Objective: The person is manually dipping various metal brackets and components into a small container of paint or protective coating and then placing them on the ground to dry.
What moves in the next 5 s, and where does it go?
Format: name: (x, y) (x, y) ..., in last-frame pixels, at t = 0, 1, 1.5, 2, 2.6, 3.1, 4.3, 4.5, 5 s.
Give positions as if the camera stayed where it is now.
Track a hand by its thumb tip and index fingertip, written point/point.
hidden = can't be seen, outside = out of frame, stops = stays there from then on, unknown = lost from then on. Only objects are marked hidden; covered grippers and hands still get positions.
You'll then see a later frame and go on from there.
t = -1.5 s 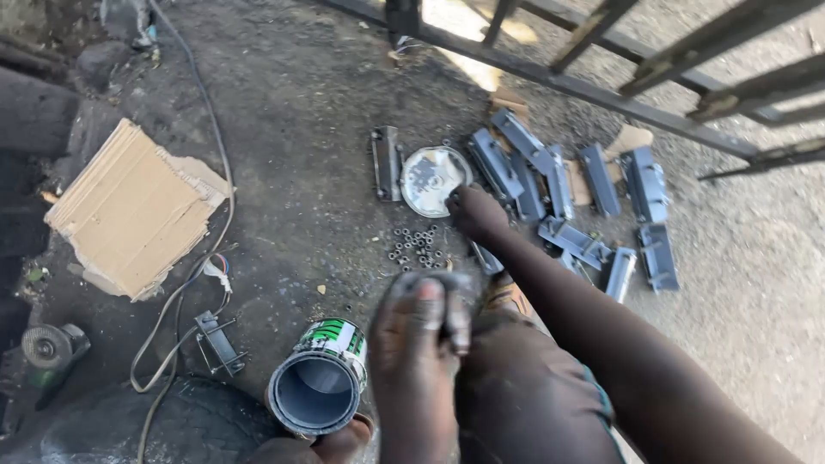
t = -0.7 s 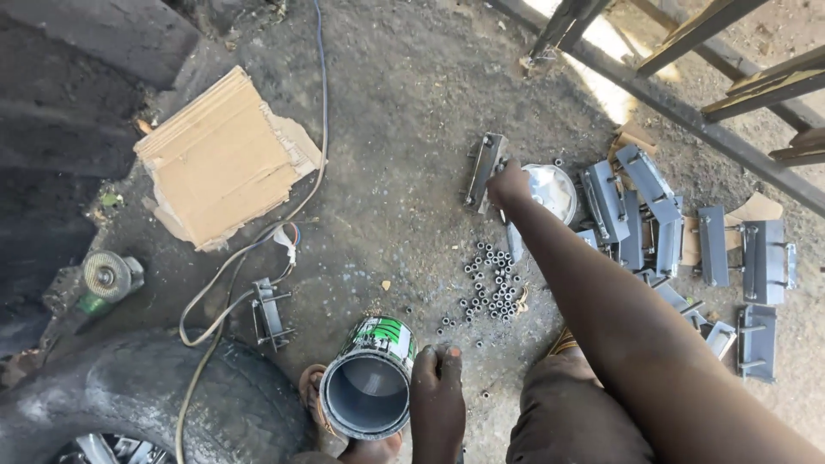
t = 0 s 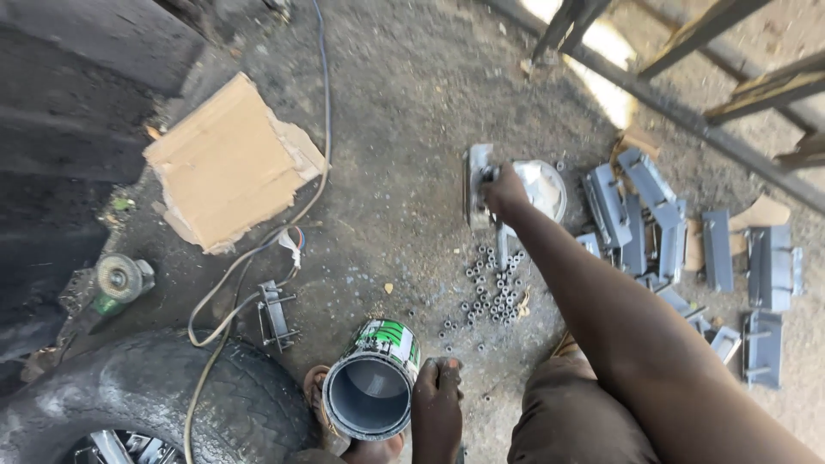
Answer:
grey paint-covered paintbrush: (501, 235) outside outside outside outside outside outside outside outside
metal angle bracket with two holes: (480, 186) outside outside outside outside outside outside outside hidden
left hand: (450, 362)/(461, 373) outside outside outside outside outside outside outside outside
right hand: (482, 187)/(490, 173) outside outside outside outside outside outside outside outside

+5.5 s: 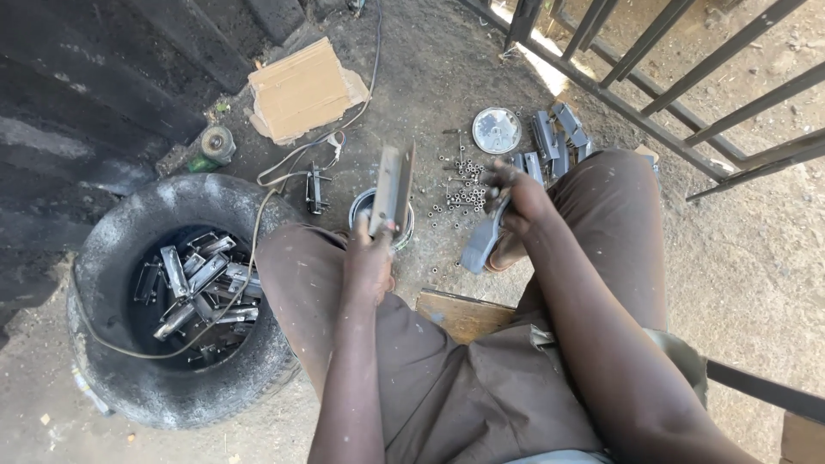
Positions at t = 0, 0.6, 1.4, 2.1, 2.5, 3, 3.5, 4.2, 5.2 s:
grey paint-covered paintbrush: (486, 233) (444, 193) (418, 196) (400, 199) (405, 200) (410, 198) (415, 182) (410, 187) (381, 176)
metal angle bracket with two holes: (392, 191) (324, 150) (315, 132) (346, 164) (286, 210) (272, 186) (313, 208) (322, 237) (339, 194)
left hand: (389, 221)/(384, 216) (324, 177)/(314, 181) (300, 139)/(306, 149) (336, 195)/(342, 195) (288, 237)/(296, 234) (257, 202)/(262, 201) (291, 200)/(292, 206) (300, 246)/(300, 252) (325, 213)/(338, 225)
right hand: (496, 162)/(486, 165) (443, 178)/(437, 168) (370, 213)/(372, 209) (409, 186)/(409, 193) (420, 191)/(416, 199) (424, 186)/(422, 199) (430, 165)/(425, 178) (421, 178)/(418, 190) (374, 154)/(382, 161)

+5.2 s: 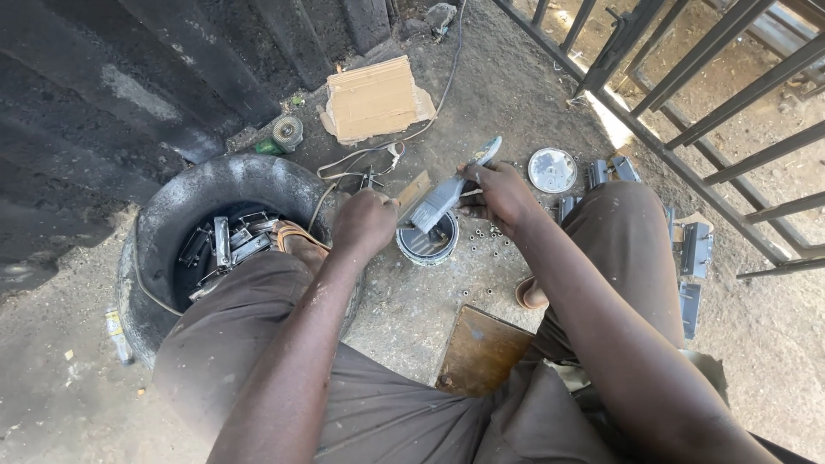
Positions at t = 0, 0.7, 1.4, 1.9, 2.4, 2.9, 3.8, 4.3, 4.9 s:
grey paint-covered paintbrush: (452, 188) (441, 187) (472, 160) (495, 152) (495, 151) (480, 157) (421, 188) (497, 137) (444, 150)
metal angle bracket with two holes: (410, 197) (420, 187) (417, 190) (417, 191) (420, 187) (416, 184) (409, 177) (416, 180) (421, 184)
left hand: (394, 212)/(401, 226) (393, 204)/(394, 216) (380, 204)/(384, 213) (378, 204)/(378, 212) (381, 200)/(381, 209) (378, 198)/(377, 208) (372, 199)/(371, 209) (375, 195)/(379, 198) (380, 200)/(386, 195)
right hand: (453, 166)/(456, 175) (446, 170)/(448, 173) (478, 148)/(484, 149) (506, 139)/(513, 139) (507, 137)/(514, 138) (492, 139)/(495, 143) (430, 172)/(433, 177) (506, 127)/(510, 128) (455, 144)/(460, 137)

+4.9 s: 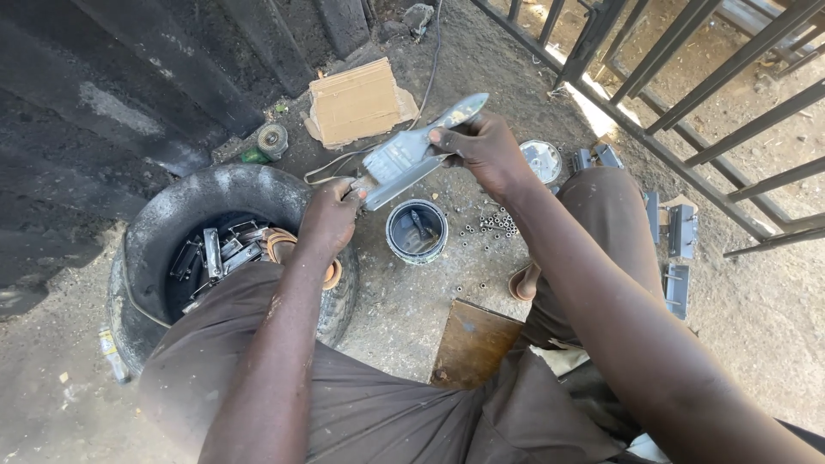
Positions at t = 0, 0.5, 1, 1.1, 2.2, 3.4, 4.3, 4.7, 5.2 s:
grey paint-covered paintbrush: (420, 142) (415, 148) (433, 141) (438, 138) (428, 141) (505, 119) (422, 149) (437, 146) (472, 146)
right hand: (430, 135)/(435, 128) (425, 146)/(432, 138) (439, 134)/(447, 130) (449, 130)/(458, 126) (432, 115)/(443, 130) (519, 96)/(521, 115) (432, 131)/(435, 145) (445, 129)/(449, 141) (488, 118)/(488, 130)

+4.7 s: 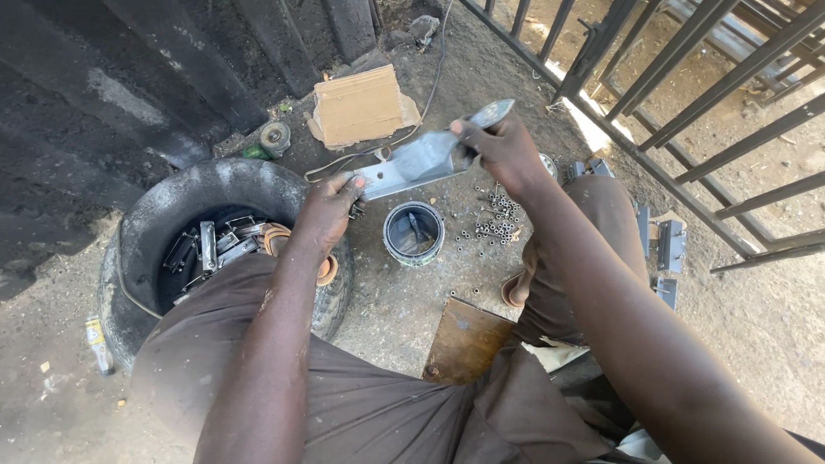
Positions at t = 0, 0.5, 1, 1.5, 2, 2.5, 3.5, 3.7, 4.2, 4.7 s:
grey paint-covered paintbrush: (445, 143) (478, 146) (452, 166) (477, 153) (446, 156) (459, 147) (429, 153) (423, 158) (500, 121) (440, 166)
metal angle bracket with two holes: (402, 175) (410, 181) (406, 185) (399, 180) (382, 180) (394, 179) (401, 173) (398, 177) (411, 165) (390, 160)
left hand: (360, 182)/(368, 181) (372, 183)/(373, 187) (376, 185)/(375, 193) (360, 188)/(372, 189) (354, 204)/(365, 209) (367, 209)/(373, 213) (370, 201)/(376, 206) (372, 201)/(377, 206) (378, 199)/(377, 204) (361, 200)/(362, 205)
right hand: (453, 127)/(456, 139) (494, 119)/(494, 132) (464, 147)/(463, 155) (494, 129)/(492, 142) (467, 143)/(461, 147) (471, 131)/(472, 146) (444, 133)/(446, 149) (431, 139)/(436, 156) (509, 106)/(509, 122) (449, 152)/(452, 168)

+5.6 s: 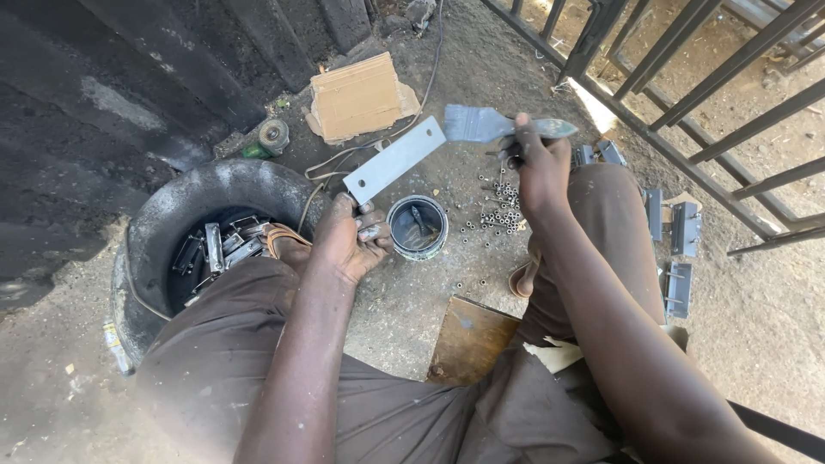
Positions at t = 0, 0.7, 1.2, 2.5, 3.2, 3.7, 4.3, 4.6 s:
grey paint-covered paintbrush: (500, 126) (446, 163) (424, 182) (464, 145) (527, 124) (508, 151) (493, 184) (437, 221)
metal angle bracket with two holes: (394, 160) (394, 149) (380, 144) (403, 156) (418, 170) (410, 176) (384, 205) (394, 218)
left hand: (364, 202)/(363, 209) (368, 195)/(366, 202) (361, 196)/(361, 201) (372, 197)/(375, 205) (379, 203)/(383, 211) (373, 209)/(376, 218) (376, 215)/(382, 225) (391, 229)/(398, 237)
right hand: (518, 113)/(512, 128) (466, 148)/(467, 160) (435, 216)/(427, 188) (497, 118)/(484, 123) (554, 105)/(547, 121) (530, 137)/(528, 147) (485, 194)/(483, 187) (435, 225)/(437, 220)

